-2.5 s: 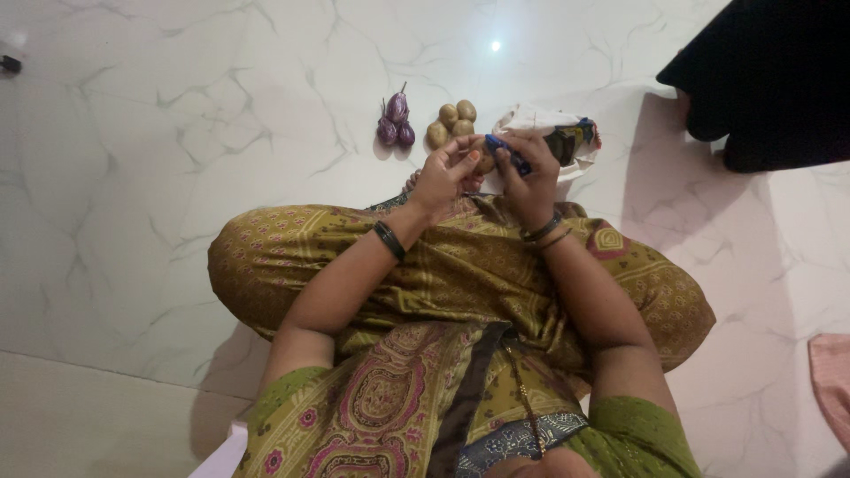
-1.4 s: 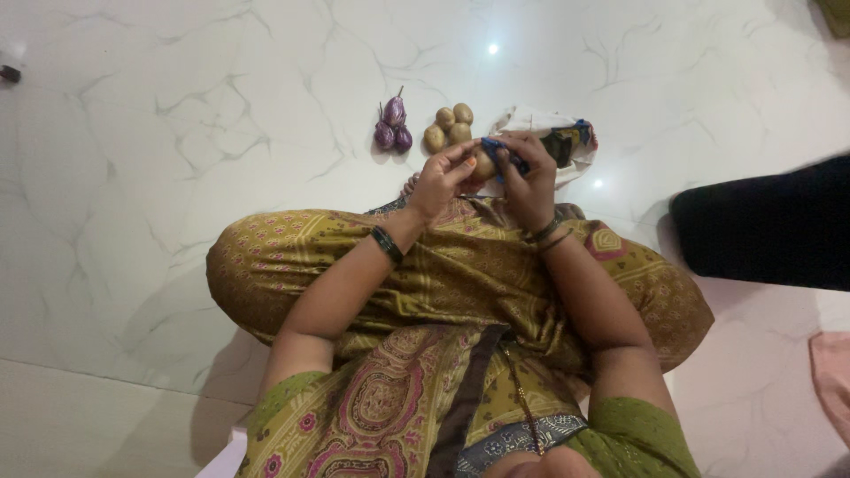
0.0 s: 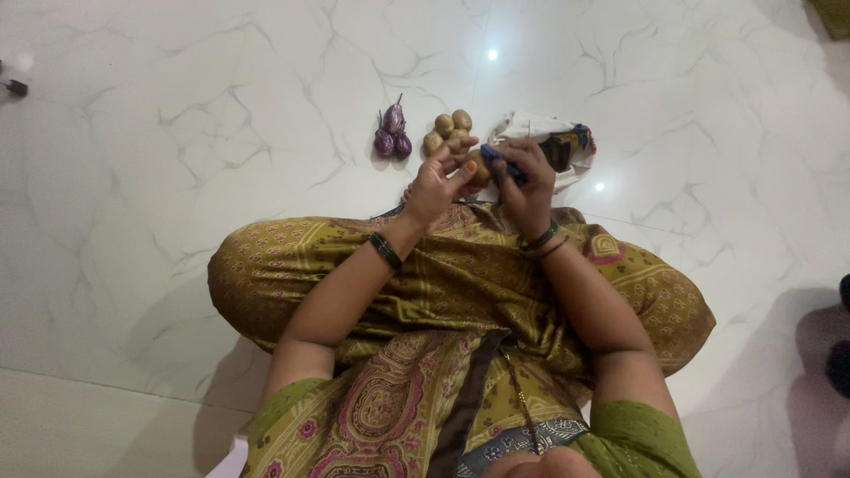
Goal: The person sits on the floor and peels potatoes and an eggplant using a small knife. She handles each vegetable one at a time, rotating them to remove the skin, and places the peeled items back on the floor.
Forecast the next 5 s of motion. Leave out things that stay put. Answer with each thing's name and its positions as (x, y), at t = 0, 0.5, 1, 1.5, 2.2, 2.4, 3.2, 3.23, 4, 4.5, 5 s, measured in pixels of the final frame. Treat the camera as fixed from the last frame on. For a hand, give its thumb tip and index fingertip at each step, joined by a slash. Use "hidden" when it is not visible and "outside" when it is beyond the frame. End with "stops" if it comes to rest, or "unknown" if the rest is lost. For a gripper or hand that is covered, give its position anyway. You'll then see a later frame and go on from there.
brown potato: (478, 167) (480, 171) (479, 169) (467, 155) (473, 166) (477, 166) (466, 154) (466, 155) (476, 166) (465, 153) (471, 153)
small blue cloth: (499, 162) (499, 162) (499, 162) (483, 165) (491, 161) (497, 160) (473, 174) (474, 174) (493, 157) (475, 166) (472, 170)
right hand: (491, 162)/(490, 149) (495, 158)/(494, 147) (495, 159)/(497, 148) (476, 171)/(478, 156) (487, 162)/(487, 149) (495, 158)/(494, 144) (477, 179)/(475, 163) (477, 178)/(476, 162) (488, 161)/(490, 148) (481, 175)/(476, 159) (477, 178)/(471, 167)

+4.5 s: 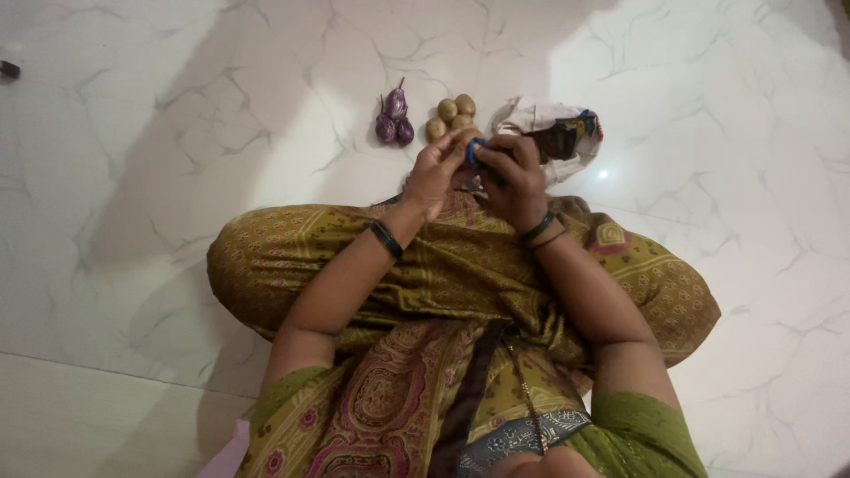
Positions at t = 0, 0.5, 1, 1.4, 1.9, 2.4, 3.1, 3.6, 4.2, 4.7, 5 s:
brown potato: (469, 142) (475, 143) (479, 154) (478, 155) (471, 142) (470, 147) (469, 149) (480, 153) (482, 151) (489, 151) (474, 155)
small blue cloth: (479, 155) (476, 160) (497, 150) (498, 148) (476, 158) (483, 153) (480, 155) (500, 150) (501, 149) (505, 151) (487, 160)
left hand: (466, 142)/(478, 128) (468, 143)/(477, 135) (478, 150)/(483, 137) (474, 152)/(480, 137) (467, 142)/(472, 134) (467, 143)/(470, 135) (468, 146)/(474, 133) (476, 154)/(479, 137) (476, 148)/(476, 136) (480, 153)/(481, 139) (473, 148)/(479, 139)
right hand: (485, 165)/(480, 149) (481, 168)/(476, 157) (494, 153)/(498, 138) (495, 152)/(496, 138) (479, 163)/(475, 150) (483, 161)/(483, 145) (478, 162)/(480, 146) (498, 146)/(499, 135) (497, 146)/(500, 134) (506, 139)/(502, 133) (487, 160)/(494, 145)

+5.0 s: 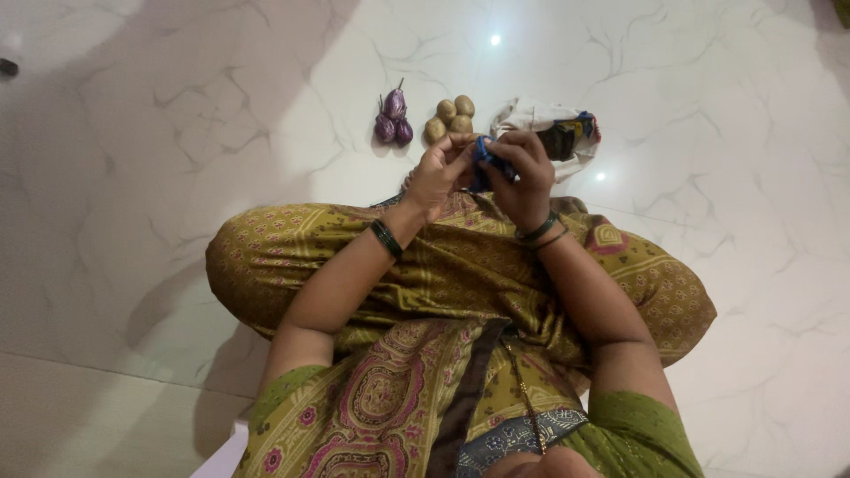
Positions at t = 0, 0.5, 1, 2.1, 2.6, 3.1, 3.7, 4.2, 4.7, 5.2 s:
brown potato: (473, 155) (471, 144) (476, 151) (480, 152) (482, 157) (476, 163) (485, 155) (481, 146) (469, 135) (488, 152)
small blue cloth: (486, 159) (486, 158) (494, 153) (497, 151) (498, 153) (497, 157) (500, 157) (487, 160) (487, 161) (505, 158)
left hand: (472, 148)/(478, 139) (473, 148)/(480, 134) (477, 155)/(483, 131) (478, 161)/(483, 133) (484, 169)/(477, 135) (483, 166)/(480, 144) (489, 170)/(485, 139) (475, 150)/(485, 139) (464, 140)/(475, 138) (477, 153)/(492, 147)
right hand: (486, 160)/(493, 145) (486, 158)/(494, 145) (495, 149)/(499, 139) (500, 140)/(501, 131) (501, 142)/(502, 128) (491, 154)/(496, 144) (503, 147)/(504, 137) (483, 161)/(486, 149) (486, 157)/(491, 147) (509, 144)/(509, 132)

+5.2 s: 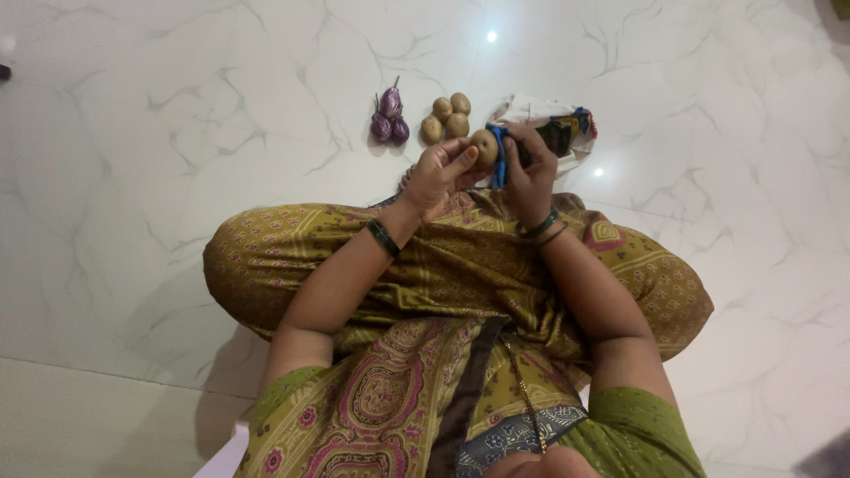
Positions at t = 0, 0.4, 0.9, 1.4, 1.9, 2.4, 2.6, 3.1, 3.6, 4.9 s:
brown potato: (483, 149) (475, 155) (461, 145) (455, 158) (462, 165) (464, 172) (458, 171) (441, 139) (434, 126) (436, 123)
small blue cloth: (501, 154) (490, 156) (472, 169) (467, 171) (477, 170) (481, 172) (469, 183) (531, 130) (455, 130) hidden
left hand: (472, 150)/(487, 143) (475, 153)/(479, 144) (461, 148)/(468, 136) (448, 146)/(465, 147) (445, 151)/(470, 151) (461, 181)/(461, 165) (460, 185)/(466, 158) (431, 120)/(439, 124) (417, 109)/(420, 122) (413, 117)/(424, 120)
right hand: (505, 140)/(504, 128) (492, 148)/(494, 136) (475, 164)/(475, 151) (471, 167)/(472, 156) (481, 161)/(482, 150) (481, 159)/(479, 144) (465, 179)/(466, 167) (526, 105)/(518, 105) (429, 144)/(425, 110) (438, 128)/(439, 103)

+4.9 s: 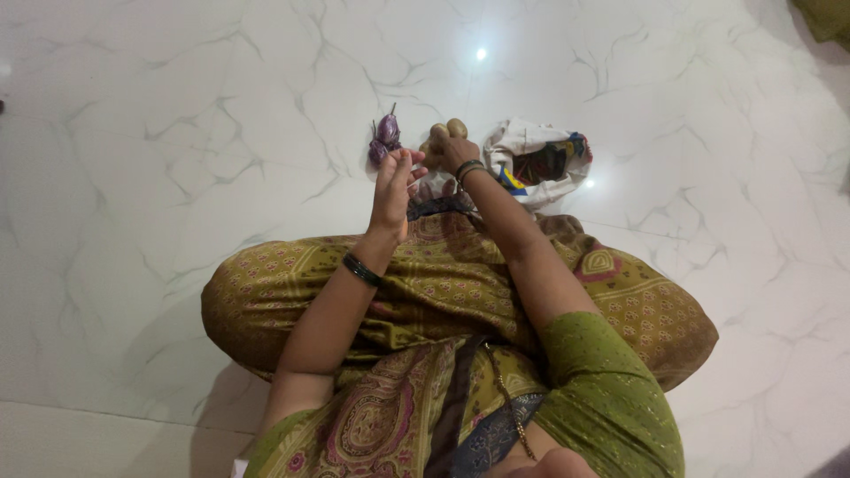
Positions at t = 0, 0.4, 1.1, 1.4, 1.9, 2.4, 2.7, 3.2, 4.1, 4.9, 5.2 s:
small blue cloth: hidden hidden hidden hidden hidden hidden (557, 147) (518, 153) (471, 188) (476, 195) (461, 208)
purple eggplant with long stem: hidden hidden hidden hidden hidden (535, 155) (537, 140) (486, 177) (455, 199) (455, 194) (448, 182)
left hand: (406, 154)/(417, 156) (419, 156)/(425, 161) (439, 165)/(441, 167) (439, 167)/(443, 170) (450, 175)/(448, 177) (450, 177)/(450, 180) (453, 179)/(451, 182) (444, 170)/(465, 189) (449, 179)/(468, 172) (447, 183)/(468, 157) (437, 171)/(456, 145)
right hand: (433, 156)/(434, 131) (459, 138)/(459, 133) (542, 171)/(563, 144) (545, 171)/(565, 159) (534, 175)/(550, 163) (544, 153)/(540, 140) (545, 143)/(541, 138) (508, 171)/(485, 158) (485, 195)/(473, 177) (477, 196)/(472, 185) (464, 217)/(456, 206)

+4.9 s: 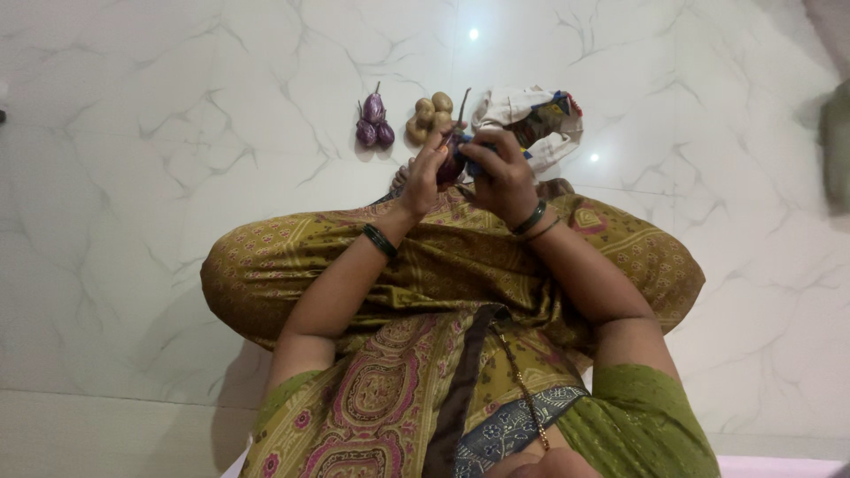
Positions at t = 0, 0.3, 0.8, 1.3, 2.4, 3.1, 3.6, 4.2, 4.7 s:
small blue cloth: (470, 157) (456, 171) (444, 171) (458, 154) (463, 150) (449, 166) (461, 155) stops
left hand: (442, 150)/(461, 123) (431, 139)/(448, 111) (428, 138)/(443, 120) (435, 143)/(450, 129) (435, 143)/(451, 138) (426, 133)/(449, 135) (434, 142)/(454, 135) stops
right hand: (472, 158)/(465, 146) (460, 181)/(451, 169) (450, 184)/(439, 169) (464, 165)/(452, 148) (472, 153)/(461, 138) (459, 174)/(445, 155) (471, 161)/(457, 140) stops

